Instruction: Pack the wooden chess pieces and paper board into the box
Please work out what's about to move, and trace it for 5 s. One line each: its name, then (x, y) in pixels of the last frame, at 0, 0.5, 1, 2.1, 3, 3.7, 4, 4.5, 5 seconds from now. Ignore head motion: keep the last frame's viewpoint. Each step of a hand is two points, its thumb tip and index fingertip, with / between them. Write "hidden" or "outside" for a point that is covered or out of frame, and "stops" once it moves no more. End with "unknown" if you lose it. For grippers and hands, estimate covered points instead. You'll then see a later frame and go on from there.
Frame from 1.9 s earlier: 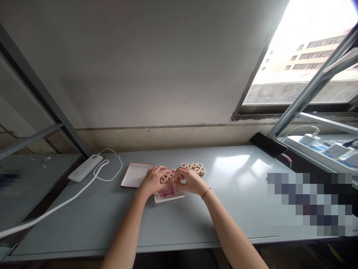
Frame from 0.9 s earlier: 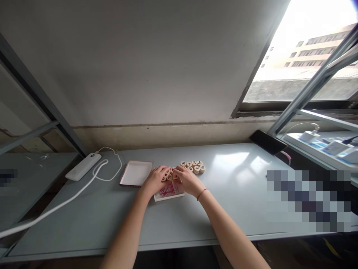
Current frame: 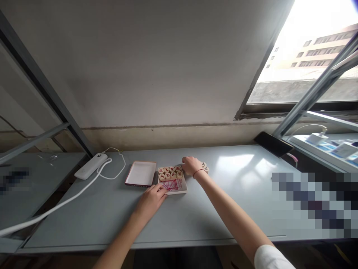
round wooden chess pieces: (185, 164) (173, 165) (174, 167) (166, 179) hidden hidden hidden hidden hidden
round wooden chess pieces: hidden hidden hidden (192, 165) (192, 165) (190, 163) (188, 161) (181, 164) (172, 167)
left hand: (165, 195)/(168, 196) (168, 174)/(168, 163) (163, 184)/(166, 183) (156, 177)/(162, 176) (166, 168)/(171, 168) (167, 173)/(172, 174) (167, 173)/(172, 173) (181, 178)/(186, 170) (224, 220)/(239, 223)
right hand: (186, 166)/(182, 165) (171, 164)/(172, 162) (173, 166)/(173, 166) (167, 186)/(163, 181) (190, 165)/(187, 163) (192, 166)/(189, 163) (188, 163)/(185, 160) (174, 168)/(171, 164) (169, 165)/(169, 163)

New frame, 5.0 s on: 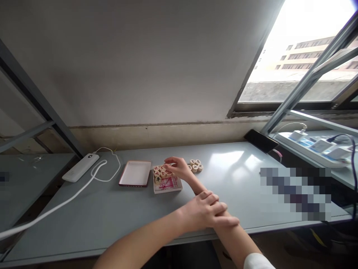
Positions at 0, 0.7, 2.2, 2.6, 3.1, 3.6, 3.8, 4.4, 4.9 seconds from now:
round wooden chess pieces: hidden hidden hidden (190, 163) (190, 163) (174, 164) (168, 167) (174, 167) (172, 176)
left hand: (218, 215)/(232, 217) (165, 175)/(165, 172) (163, 182)/(165, 170) (164, 182)/(165, 171) (164, 182)/(165, 171) (166, 175)/(166, 163) (167, 174)/(168, 164) (169, 177)/(172, 172) (169, 181)/(170, 179)
right hand: (164, 164)/(164, 162) (170, 167)/(170, 166) (176, 164)/(176, 164) (190, 162)/(189, 161) (191, 164)/(190, 162) (174, 161)/(172, 160) (169, 168)/(167, 167) (174, 168)/(173, 165) (176, 177)/(170, 174)

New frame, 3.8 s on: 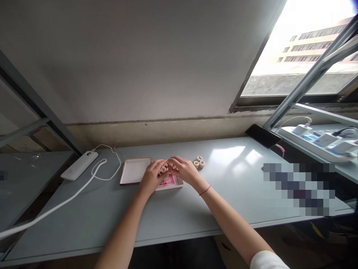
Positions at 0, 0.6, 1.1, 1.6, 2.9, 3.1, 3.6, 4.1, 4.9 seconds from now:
round wooden chess pieces: (168, 164) (175, 164) (173, 173) (170, 177) hidden hidden hidden hidden hidden
round wooden chess pieces: (200, 159) (200, 159) (200, 159) (200, 159) (177, 169) (175, 170) (184, 165) (179, 171) (177, 173)
left hand: (168, 171)/(168, 161) (170, 174)/(173, 168) (170, 178)/(170, 176) (165, 179)/(169, 167) (174, 174)/(174, 161) (175, 174)/(178, 163) (175, 178)/(177, 177) (172, 177)/(175, 174) (163, 173)/(165, 167)
right hand: (169, 165)/(168, 164) (175, 165)/(173, 161) (177, 174)/(171, 171) (174, 177)/(173, 179) (178, 169)/(177, 166) (176, 173)/(174, 168) (185, 164)/(185, 161) (181, 174)/(178, 171) (180, 173)/(177, 171)

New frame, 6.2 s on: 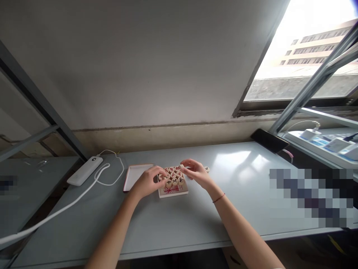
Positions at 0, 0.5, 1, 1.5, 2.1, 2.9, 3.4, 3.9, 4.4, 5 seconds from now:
round wooden chess pieces: (182, 167) (179, 170) (170, 182) (164, 187) hidden hidden hidden hidden hidden hidden
round wooden chess pieces: hidden hidden (194, 172) (194, 172) (193, 172) (182, 170) (175, 179) (170, 187) hidden hidden
round wooden chess pieces: hidden hidden (200, 170) (200, 170) (200, 170) (200, 170) (200, 170) (200, 170) (199, 171) (177, 177)
left hand: (166, 180)/(166, 179) (165, 193)/(165, 192) (168, 199)/(166, 189) (164, 190)/(165, 183) (174, 189)/(175, 183) (169, 190)/(170, 190) (169, 196)/(172, 192) (169, 200)/(170, 184) (176, 197)/(177, 187) (177, 183)/(177, 173)
right hand: (181, 170)/(181, 166) (180, 173)/(179, 170) (171, 187)/(170, 181) (165, 194)/(166, 195) (195, 174)/(189, 172) (181, 171)/(181, 169) (180, 183)/(175, 180) (172, 190)/(173, 193) (199, 174)/(193, 168) (176, 177)/(174, 175)

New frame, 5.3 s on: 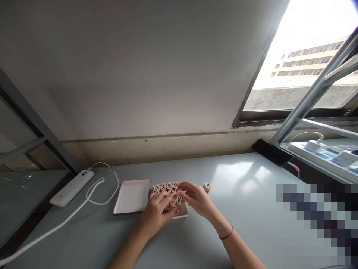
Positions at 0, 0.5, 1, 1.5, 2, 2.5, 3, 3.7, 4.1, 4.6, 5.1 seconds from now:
printed chess box lid: (132, 197) (132, 197) (132, 197) (132, 197) (132, 197) (132, 197) (132, 197) (132, 197) (128, 195) (168, 187) (170, 203)
round wooden chess pieces: (178, 194) (180, 192) (173, 209) hidden hidden hidden hidden hidden (173, 211) (173, 211) hidden
round wooden chess pieces: (208, 187) (208, 187) (208, 187) (208, 187) (190, 187) (192, 186) (185, 199) (181, 210) (182, 210) (182, 210) hidden
left hand: (174, 207)/(177, 199) (175, 217)/(175, 214) (171, 221)/(173, 204) (179, 219)/(178, 210) (180, 204)/(183, 190) (180, 206)/(182, 205) (185, 219)/(184, 214) (167, 199)/(163, 191) (145, 189)/(145, 195) (150, 184)/(151, 179) (155, 198)/(155, 199)
right hand: (177, 193)/(176, 191) (179, 195)/(178, 193) (180, 215)/(176, 215) (200, 188)/(196, 179) (189, 189)/(186, 187) (190, 185)/(189, 184) (185, 201)/(182, 198) (182, 214)/(179, 214) (181, 198)/(180, 201) (184, 184)/(181, 174) (183, 202)/(179, 196)

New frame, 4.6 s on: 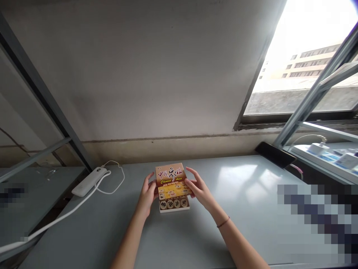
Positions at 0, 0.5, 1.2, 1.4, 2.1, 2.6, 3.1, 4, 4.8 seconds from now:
printed chess box lid: (172, 182) (174, 197) (174, 189) (174, 189) (174, 189) (174, 189) (174, 189) (174, 189) (175, 184)
chess box base: (174, 202) hidden hidden hidden hidden hidden hidden hidden (181, 197)
left hand: (157, 178)/(157, 175) (160, 192)/(160, 193) (153, 185)/(153, 189) (154, 186)/(154, 188) (156, 184)/(159, 179) (156, 185)/(158, 181) (156, 186)/(159, 182) (155, 184)/(159, 179) (178, 198)/(172, 181)
right hand: (186, 179)/(184, 171) (185, 196)/(182, 191) (193, 181)/(194, 186) (192, 181)/(194, 188) (190, 178)/(191, 184) (189, 180)/(192, 185) (190, 182)/(191, 187) (190, 183)/(191, 187) (189, 180)/(183, 173)

